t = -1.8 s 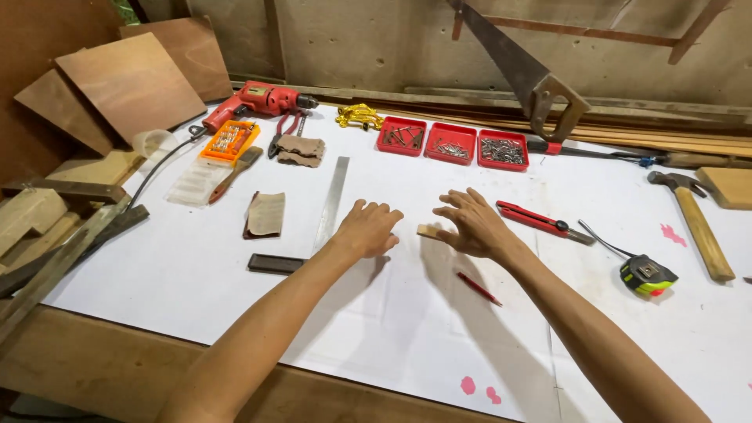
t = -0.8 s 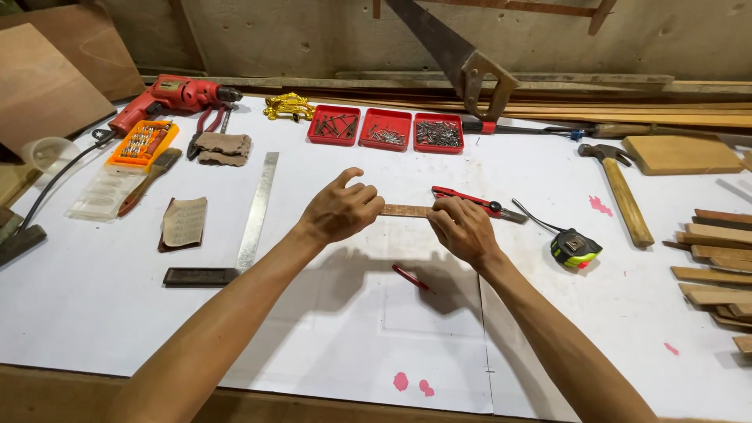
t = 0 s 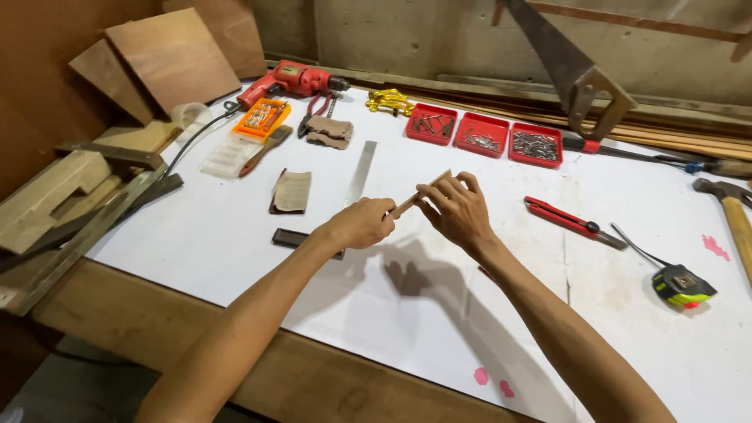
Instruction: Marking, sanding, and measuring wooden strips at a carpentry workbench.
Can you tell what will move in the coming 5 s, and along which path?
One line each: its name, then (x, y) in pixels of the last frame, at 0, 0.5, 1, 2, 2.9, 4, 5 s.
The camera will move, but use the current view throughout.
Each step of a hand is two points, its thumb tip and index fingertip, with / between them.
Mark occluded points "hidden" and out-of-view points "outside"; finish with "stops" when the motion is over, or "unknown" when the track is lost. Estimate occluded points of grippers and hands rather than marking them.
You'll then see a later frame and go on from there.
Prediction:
pale wooden strip: (412, 200) (252, 225) (227, 208) (242, 203) (250, 215) stops
left hand: (388, 220)/(387, 223) (240, 235)/(240, 237) (204, 215)/(208, 197) (222, 205)/(214, 195) (426, 231)/(430, 213) outside outside
right hand: (419, 202)/(419, 187) (253, 228)/(233, 205) (223, 213)/(215, 186) (236, 223)/(232, 187) (463, 259)/(468, 218) outside outside

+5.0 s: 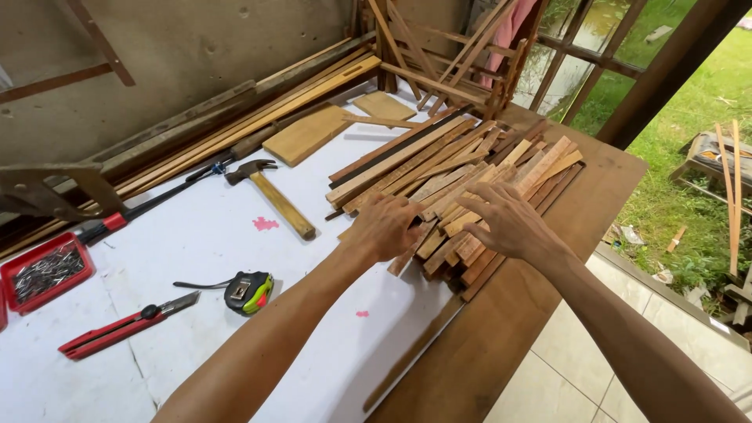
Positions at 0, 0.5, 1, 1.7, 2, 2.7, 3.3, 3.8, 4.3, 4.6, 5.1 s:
brown grained wooden strip: (439, 197) (439, 197) (439, 182) (405, 220) (387, 261) (204, 322) outside outside outside outside outside
left hand: (423, 231)/(421, 211) (436, 218)/(421, 210) (428, 213)/(422, 212) (376, 258)/(375, 248) (334, 319)/(337, 306) (158, 406)/(168, 381) outside outside outside outside outside
right hand: (464, 227)/(460, 200) (452, 196)/(443, 190) (451, 195)/(441, 189) (421, 229)/(399, 216) (373, 297)/(360, 276) (189, 374)/(142, 368) outside outside outside outside outside

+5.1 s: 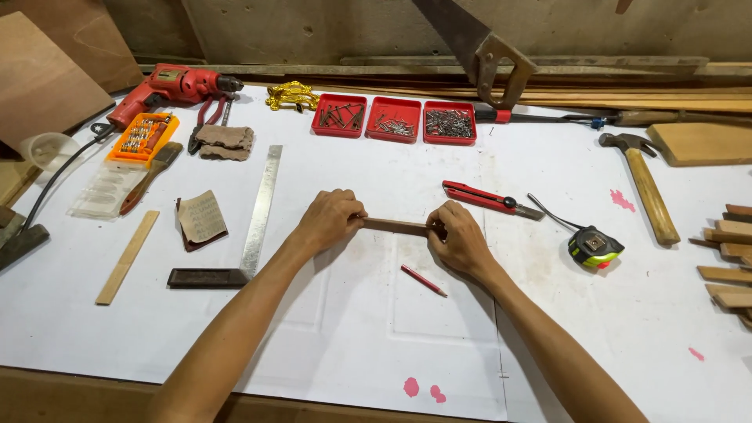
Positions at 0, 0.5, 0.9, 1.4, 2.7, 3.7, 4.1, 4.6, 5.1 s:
brown grained wooden strip: (395, 227) (386, 219) (386, 216) (387, 218) (372, 214) stops
steel try square with dark handle: (261, 214) (261, 214) (261, 214) (261, 214) (261, 214) (261, 214) (255, 191) (265, 193) (371, 212)
left hand: (361, 222)/(360, 220) (355, 216)/(357, 209) (341, 217)/(352, 200) (349, 220)/(349, 221) (375, 247)/(370, 246) (254, 234)/(228, 235) (237, 237)/(223, 231) (245, 239)/(228, 224) (360, 252)/(352, 231)
right hand: (431, 233)/(434, 227) (421, 227)/(424, 211) (429, 230)/(436, 214) (435, 233)/(438, 231) (426, 249)/(428, 242) (262, 225)/(241, 208) (251, 224)/(230, 209) (265, 225)/(233, 201) (380, 235)/(356, 207)

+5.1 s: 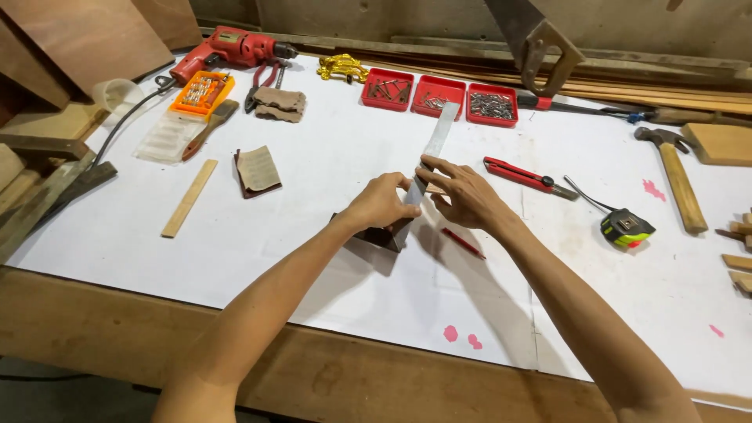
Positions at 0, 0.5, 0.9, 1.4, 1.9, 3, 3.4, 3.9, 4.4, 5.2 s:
steel try square with dark handle: (419, 182) (420, 189) (393, 166) (424, 177) (419, 172) (420, 179) (418, 177) (418, 175) (419, 176) (410, 173)
left hand: (419, 213)/(409, 194) (405, 222)/(407, 191) (388, 195)/(381, 175) (393, 181)/(407, 169) (388, 174)/(401, 163) (412, 185)/(413, 172) (412, 183)/(412, 171) (411, 177)/(413, 169) (411, 169)/(415, 165) (391, 164)/(394, 163)
right hand: (434, 200)/(416, 172) (436, 203)/(426, 174) (405, 188)/(394, 159) (454, 190)/(453, 170) (454, 188)/(452, 165) (456, 191)/(456, 173) (484, 194)/(479, 167) (485, 191)/(483, 165) (482, 189)/(483, 170) (481, 185)/(479, 169)

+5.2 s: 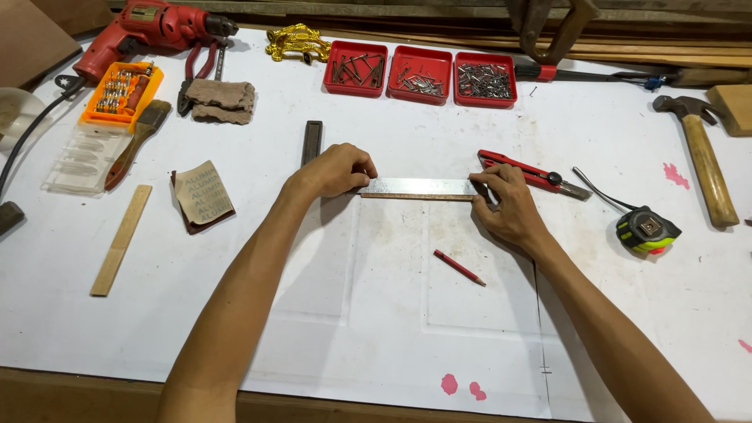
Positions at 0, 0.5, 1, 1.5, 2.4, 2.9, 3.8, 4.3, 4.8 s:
brown grained wooden strip: (416, 197) (416, 197) (416, 197) (450, 194) (444, 218) (442, 216) (412, 202) stops
steel try square with dark handle: (391, 186) (393, 180) (389, 174) (369, 164) stops
folded sandpaper sheet: (202, 196) (202, 196) (202, 196) (202, 196) (202, 196) (202, 196) (202, 196) (186, 188) (170, 181)
left hand: (367, 181)/(371, 178) (377, 189)/(371, 174) (376, 184)/(370, 169) (411, 195)/(407, 191) (402, 218)/(404, 217) (408, 225)/(407, 222) (184, 227)/(162, 192) (134, 181)/(111, 153) (140, 181)/(93, 126)
right hand: (476, 200)/(473, 179) (480, 199)/(475, 170) (477, 200)/(475, 176) (487, 198)/(493, 193) (484, 226)/(488, 222) (480, 231)/(479, 222) (261, 236)/(219, 180) (189, 233)/(135, 161) (172, 212)/(94, 150)

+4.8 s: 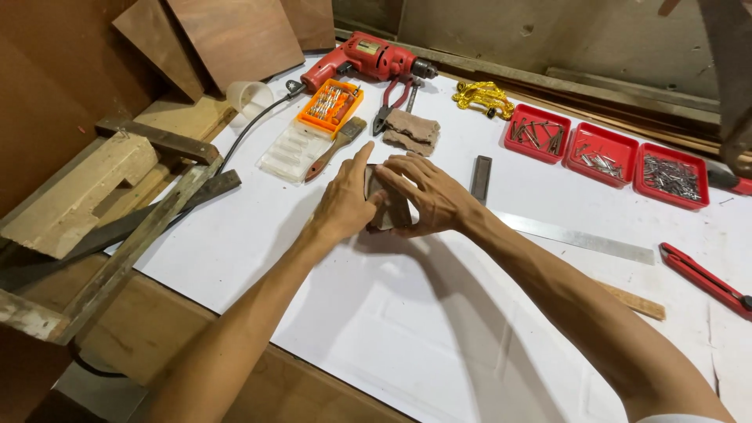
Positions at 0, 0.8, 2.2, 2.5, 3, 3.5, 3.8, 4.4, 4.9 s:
brown grained wooden strip: (617, 295) (617, 295) (633, 303) (553, 276) (645, 311) (625, 300) (547, 269) (544, 269) (631, 304)
folded sandpaper sheet: (387, 200) (574, 238) (605, 278) (638, 294) (617, 285) (592, 275) (633, 290) (636, 291) (599, 272)
left hand: (381, 197)/(366, 141) (596, 241)/(602, 222) (645, 313)/(631, 271) (677, 330)/(666, 288) (652, 319)/(648, 279) (626, 309)/(621, 268) (664, 322)/(661, 281) (672, 325)/(668, 284) (634, 302)/(627, 265)
right hand: (397, 231)/(378, 165) (613, 304)/(649, 235) (687, 334)/(690, 322) (679, 336)/(683, 322) (678, 335)/(684, 324) (686, 336)/(691, 324) (685, 338)/(691, 325) (683, 335)/(688, 323) (690, 334)/(695, 323)

